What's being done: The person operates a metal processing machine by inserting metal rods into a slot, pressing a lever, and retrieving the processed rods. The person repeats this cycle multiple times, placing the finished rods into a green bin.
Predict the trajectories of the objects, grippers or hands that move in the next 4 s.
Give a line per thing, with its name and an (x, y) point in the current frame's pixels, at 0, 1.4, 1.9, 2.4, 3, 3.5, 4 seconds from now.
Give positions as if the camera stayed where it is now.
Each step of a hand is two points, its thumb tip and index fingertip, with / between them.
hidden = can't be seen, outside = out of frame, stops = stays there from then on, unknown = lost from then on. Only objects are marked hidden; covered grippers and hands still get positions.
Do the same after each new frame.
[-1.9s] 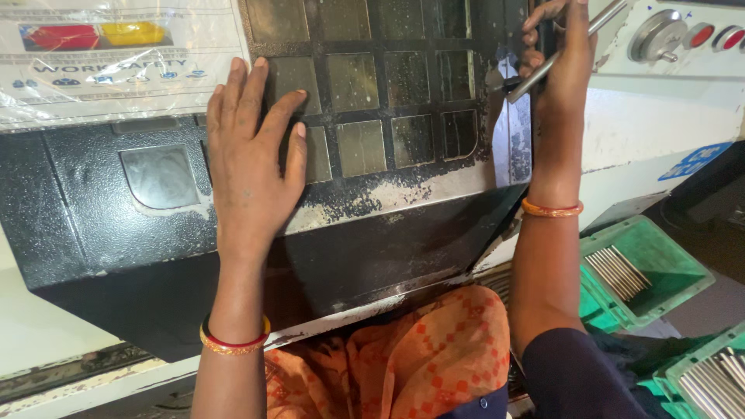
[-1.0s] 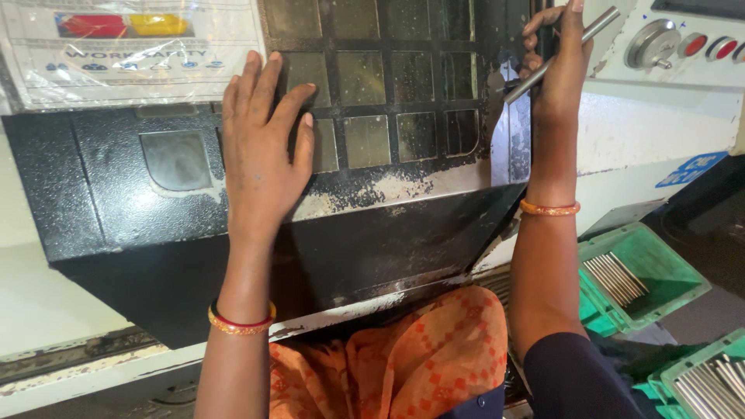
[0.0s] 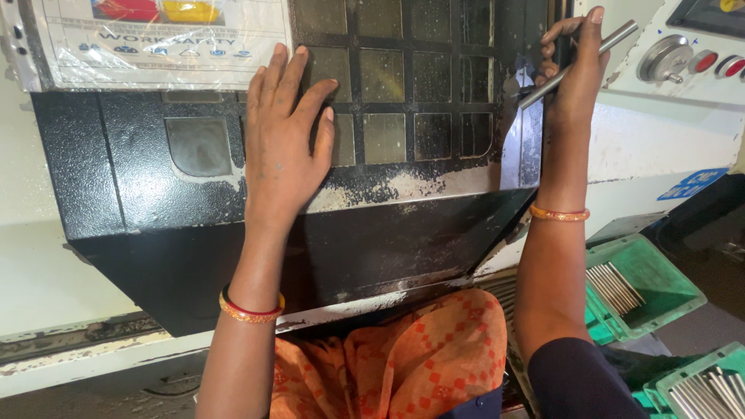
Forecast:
black sliding machine door with grid window: (329, 140) (329, 140) (329, 140) (331, 138) (238, 138) (143, 149) (114, 153)
steel rod: (579, 65) (579, 66) (580, 65) (578, 68) (559, 97) (470, 179) (407, 185)
left hand: (327, 111)/(328, 86) (328, 110)/(331, 86) (328, 109)/(331, 84) (324, 108)/(329, 87) (264, 115)/(256, 66) (86, 103)/(64, 49) (96, 66)/(53, 6)
right hand: (604, 13)/(555, 41) (604, 13)/(558, 43) (606, 12)/(557, 43) (605, 18)/(556, 46) (583, 55)/(527, 57) (452, 183)/(438, 187) (383, 181)/(377, 191)

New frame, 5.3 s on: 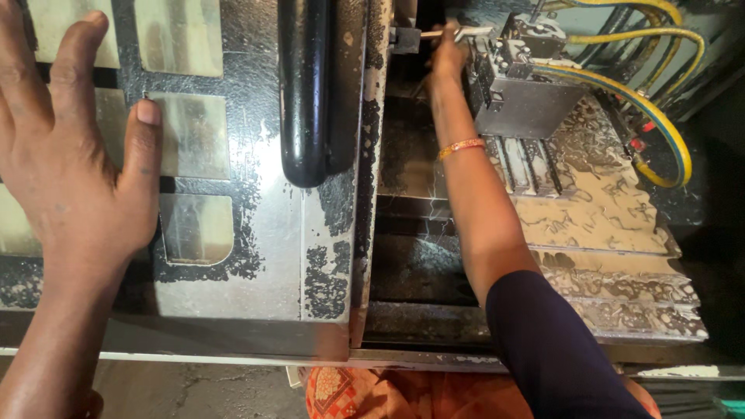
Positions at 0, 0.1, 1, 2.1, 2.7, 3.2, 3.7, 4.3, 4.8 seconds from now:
steel rod: (461, 38) (473, 13) (438, 42) (418, 44) (422, 39) (427, 46) (425, 44) (417, 69) (417, 69)
steel rod: (448, 33) (466, 24) (454, 44) (438, 55) (438, 53) (441, 59) (439, 58) (435, 72) outside
left hand: (134, 139)/(91, 64) (134, 139)/(87, 63) (135, 142)/(94, 69) (146, 133)/(94, 60) (131, 140)/(88, 70) (154, 124)/(105, 50) (152, 123)/(101, 50) (147, 100)/(88, 26) (107, 87)/(106, 110)
right hand: (450, 22)/(436, 33) (467, 2)/(452, 13) (456, 20)/(435, 34) (439, 29)/(425, 33) (438, 28)/(421, 33) (441, 33)/(426, 37) (441, 33)/(424, 39) (433, 37)/(419, 54) outside

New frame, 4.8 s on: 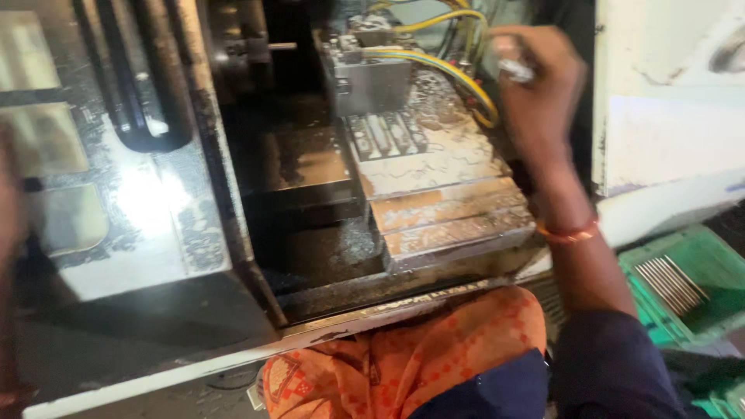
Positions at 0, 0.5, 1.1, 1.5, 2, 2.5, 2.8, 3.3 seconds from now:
black sliding machine door with grid window: (76, 209) (118, 206) (131, 214) (257, 185) (291, 182) (309, 186) stops
steel rod: (513, 69) outside outside outside (690, 280) (649, 308) stops
left hand: (12, 129)/(11, 157) (50, 133)/(65, 164) (207, 131)/(168, 76) (371, 135)/(361, 82) (464, 146)/(460, 115) (477, 152)/(474, 129) stops
right hand: (499, 43)/(497, 39) outside (744, 86)/outside outside (673, 278)/(689, 281) (625, 309)/(621, 294) (621, 310)/(616, 302) (619, 312)/(619, 307)

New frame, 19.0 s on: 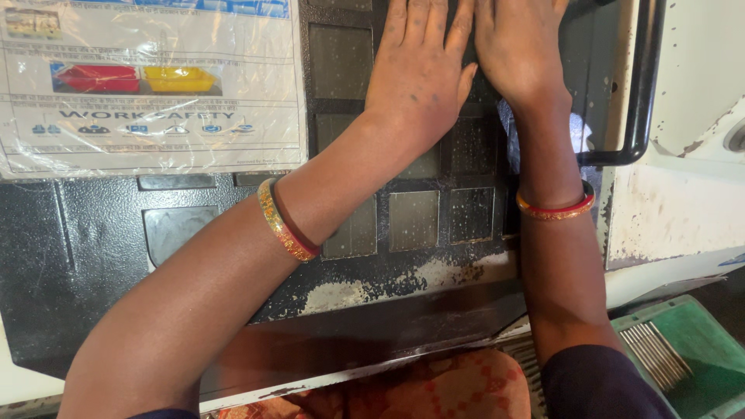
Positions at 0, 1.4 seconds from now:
left hand: (475, 65)/outside (487, 150)/(492, 83)

